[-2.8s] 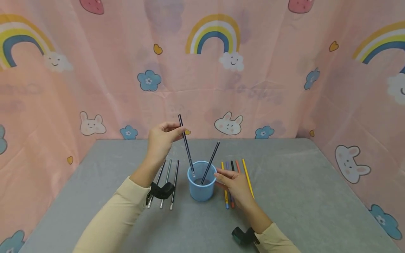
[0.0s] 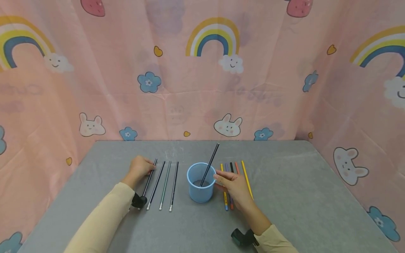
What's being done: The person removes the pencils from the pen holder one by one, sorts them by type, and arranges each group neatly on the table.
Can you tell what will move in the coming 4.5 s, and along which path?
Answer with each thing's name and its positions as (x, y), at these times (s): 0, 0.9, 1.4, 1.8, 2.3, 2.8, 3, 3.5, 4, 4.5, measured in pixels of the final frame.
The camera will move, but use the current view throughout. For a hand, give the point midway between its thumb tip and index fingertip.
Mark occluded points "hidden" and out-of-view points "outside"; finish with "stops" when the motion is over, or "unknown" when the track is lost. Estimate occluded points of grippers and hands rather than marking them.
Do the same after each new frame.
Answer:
dark striped pencil with white eraser: (209, 165) (209, 165) (209, 165) (209, 165) (210, 165) (208, 164) (206, 159) (194, 142) (174, 141) (154, 146)
left hand: (161, 167) (182, 149) (211, 152) (219, 155) (219, 155) (218, 154) (215, 148) (201, 133) (181, 131) (163, 135)

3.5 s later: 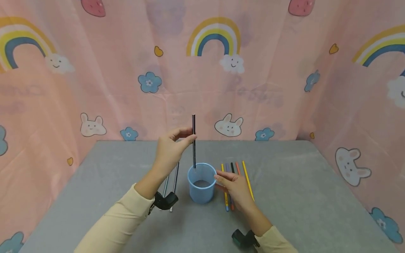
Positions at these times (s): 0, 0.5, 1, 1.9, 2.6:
dark striped pencil with white eraser: (194, 143) (175, 141) (154, 147) (142, 171) (140, 177)
left hand: (201, 134) (182, 132) (163, 135) (155, 155) (152, 165)

